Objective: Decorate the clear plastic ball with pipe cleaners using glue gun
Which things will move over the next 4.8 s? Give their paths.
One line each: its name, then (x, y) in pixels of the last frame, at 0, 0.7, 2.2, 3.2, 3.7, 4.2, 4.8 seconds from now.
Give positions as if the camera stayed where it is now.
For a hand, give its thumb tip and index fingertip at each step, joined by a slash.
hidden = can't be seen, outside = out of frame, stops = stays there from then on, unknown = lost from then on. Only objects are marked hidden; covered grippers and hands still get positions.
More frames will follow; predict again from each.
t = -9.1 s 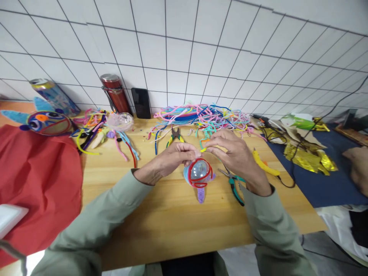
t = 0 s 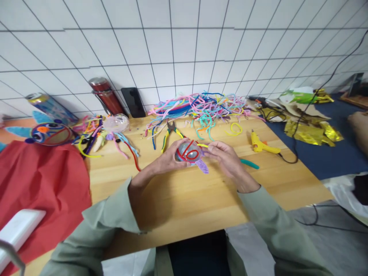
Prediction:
short yellow pipe cleaner: (204, 146) (203, 138) (203, 152) (200, 152) (200, 152) (217, 144) (217, 144)
left hand: (191, 166)/(188, 139) (187, 157)/(185, 138) (193, 162)/(188, 138) (190, 159)/(189, 138) (189, 159)/(189, 138) (191, 162)/(187, 139) (190, 163)/(182, 140)
right hand: (205, 148)/(209, 150) (205, 139)/(208, 140) (202, 151)/(204, 154) (201, 152)/(200, 155) (200, 152)/(199, 154) (230, 135)/(228, 129) (264, 150)/(261, 142)

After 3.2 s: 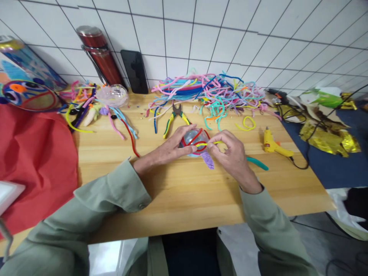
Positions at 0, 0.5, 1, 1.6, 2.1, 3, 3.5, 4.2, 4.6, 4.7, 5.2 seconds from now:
clear plastic ball decorated with pipe cleaners: (195, 141) (196, 141) (193, 141) (189, 143) (191, 139) (189, 135) stops
short yellow pipe cleaner: (208, 143) (208, 143) (226, 137) stops
yellow hot glue gun: (274, 146) (274, 146) (274, 146) (267, 142) (278, 129) (221, 147) stops
left hand: (197, 150)/(198, 126) (195, 150)/(197, 126) (198, 153)/(195, 127) (195, 154)/(189, 127) (198, 154)/(190, 125) (197, 149)/(187, 123) (197, 149)/(189, 124) stops
right hand: (210, 143)/(209, 147) (209, 144)/(208, 146) (244, 129)/(243, 122) (274, 151)/(272, 141) (262, 140)/(264, 137) (218, 153)/(216, 150) (217, 153)/(216, 152) stops

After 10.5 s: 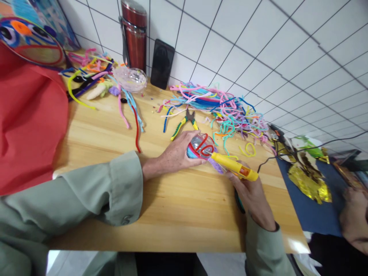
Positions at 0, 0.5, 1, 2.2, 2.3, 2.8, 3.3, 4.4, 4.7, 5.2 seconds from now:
short yellow pipe cleaner: (233, 156) (233, 156) (233, 156) (245, 153) (241, 157) (215, 154) (212, 154) stops
yellow hot glue gun: (234, 166) (242, 167) (268, 167) hidden hidden (269, 175) stops
left hand: (205, 162)/(204, 134) (204, 162)/(202, 135) (200, 160)/(200, 135) (202, 162)/(202, 136) (202, 162)/(202, 135) (202, 163)/(206, 136) (203, 165)/(207, 136) (203, 159)/(207, 138) stops
right hand: (225, 171)/(225, 173) (233, 171)/(232, 171) (269, 175)/(267, 169) (242, 154)/(239, 154) (242, 155)/(238, 155) (213, 153)/(213, 156) (211, 154)/(210, 157) stops

